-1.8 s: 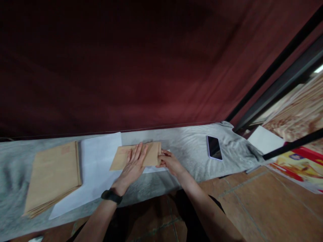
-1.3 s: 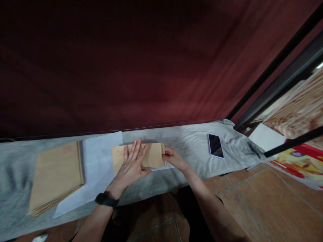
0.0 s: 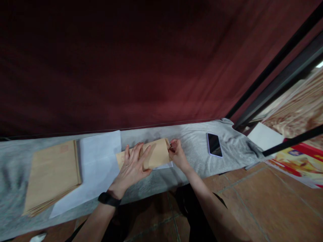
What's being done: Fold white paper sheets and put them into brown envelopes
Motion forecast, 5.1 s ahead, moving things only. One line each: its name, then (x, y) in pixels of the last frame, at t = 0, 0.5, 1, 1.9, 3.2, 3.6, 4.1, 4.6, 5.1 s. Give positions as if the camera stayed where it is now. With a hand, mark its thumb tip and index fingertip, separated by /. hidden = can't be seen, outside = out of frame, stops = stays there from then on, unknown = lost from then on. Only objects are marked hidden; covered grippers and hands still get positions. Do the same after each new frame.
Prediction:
brown envelope: (144, 155) (144, 157) (146, 162) (135, 153) (127, 157) (127, 156) (131, 157) (139, 157) (141, 157)
folded white paper sheet: (161, 166) (161, 166) (161, 166) (157, 160) (168, 142) (164, 150) (162, 151) (165, 151) (169, 151)
left hand: (149, 168)/(150, 147) (149, 168)/(152, 148) (153, 175)/(158, 154) (138, 165)/(129, 142) (128, 168)/(127, 145) (129, 167)/(129, 144) (132, 168)/(134, 145) (141, 168)/(144, 146) (143, 169)/(145, 146)
right hand: (168, 150)/(171, 145) (168, 154)/(163, 153) (161, 160)/(159, 155) (167, 156)/(171, 153) (177, 144)/(176, 142) (174, 148)/(174, 150) (171, 149)/(172, 150) unknown

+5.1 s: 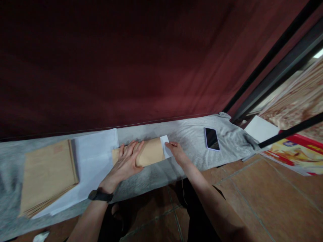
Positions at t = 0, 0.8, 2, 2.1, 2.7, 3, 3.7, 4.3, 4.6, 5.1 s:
brown envelope: (139, 154) (142, 154) (142, 151) (145, 146) (144, 142) (143, 142) (146, 148) stops
left hand: (141, 165)/(142, 143) (144, 165)/(145, 143) (145, 163)/(145, 142) (146, 159)/(143, 140) (158, 156)/(158, 154) (151, 159)/(150, 155) (143, 168)/(144, 160) (137, 150)/(138, 147) (146, 142)/(146, 134) (153, 142)/(154, 134)
right hand: (165, 142)/(167, 147) (160, 147)/(161, 153) (160, 146)/(161, 148) unknown

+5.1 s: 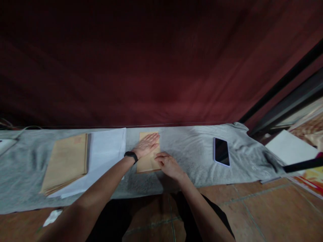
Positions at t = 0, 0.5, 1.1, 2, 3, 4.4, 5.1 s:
brown envelope: (149, 152) (150, 151) (149, 154) (149, 152) (150, 152) (154, 140) (153, 150)
left hand: (157, 146)/(160, 137) (158, 162)/(162, 152) (159, 185)/(161, 170) (152, 153)/(156, 144) (145, 168)/(148, 157) (149, 157)/(150, 150) (147, 165)/(145, 156)
right hand: (159, 162)/(153, 162) (165, 159)/(156, 161) (155, 161)/(149, 160) (157, 169)/(151, 168) (147, 184)/(145, 170) (160, 159)/(157, 157) (160, 163)/(156, 163)

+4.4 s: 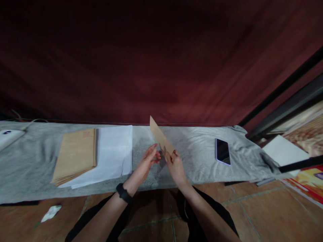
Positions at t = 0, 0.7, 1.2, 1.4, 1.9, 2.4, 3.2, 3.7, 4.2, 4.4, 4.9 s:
brown envelope: (161, 137) (160, 146) (160, 148) (160, 147) (159, 148) (160, 145) (159, 147) stops
left hand: (158, 152)/(157, 146) (154, 160)/(151, 152) (156, 156)/(158, 151) (163, 151)/(164, 144) (166, 140)/(168, 134) (166, 157)/(169, 149) (155, 171)/(159, 164) (149, 172)/(160, 165) (153, 170)/(160, 163) (154, 170)/(159, 163) (151, 170)/(157, 165)
right hand: (167, 154)/(163, 153) (167, 159)/(162, 159) (159, 174)/(159, 160) (158, 174)/(160, 160) (156, 174)/(159, 160) (158, 173)/(158, 161) (159, 172)/(159, 160) (164, 167)/(163, 158) (164, 169)/(164, 159) (164, 169)/(164, 159) (165, 161)/(163, 154)

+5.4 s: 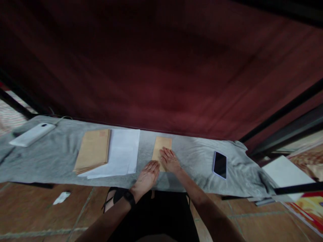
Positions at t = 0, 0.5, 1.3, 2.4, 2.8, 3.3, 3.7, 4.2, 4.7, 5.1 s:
left hand: (158, 173)/(161, 166) (164, 180)/(168, 169) (164, 181)/(170, 171) (164, 183)/(166, 173) (158, 178)/(164, 170) (166, 154)/(167, 146) (168, 147)/(169, 140) (168, 153)/(171, 148) (164, 165)/(167, 156) (159, 182)/(159, 167)
right hand: (162, 158)/(160, 151) (163, 147)/(162, 140) (158, 152)/(155, 146) (160, 170)/(157, 161) (161, 182)/(160, 169) (160, 182)/(158, 170) (161, 181)/(158, 169) (160, 181)/(158, 170) (160, 181)/(159, 172) (162, 182)/(161, 171)

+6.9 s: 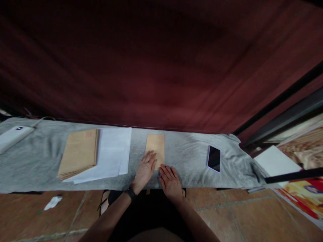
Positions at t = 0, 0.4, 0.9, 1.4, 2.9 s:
left hand: (155, 162)/(156, 155) (162, 154)/(163, 146) (165, 145)/(165, 138) (162, 153)/(165, 146) (156, 183)/(159, 170)
right hand: (160, 179)/(158, 169) (159, 178)/(158, 168) (160, 178)/(158, 169) (160, 178)/(158, 169) (160, 171)/(158, 163)

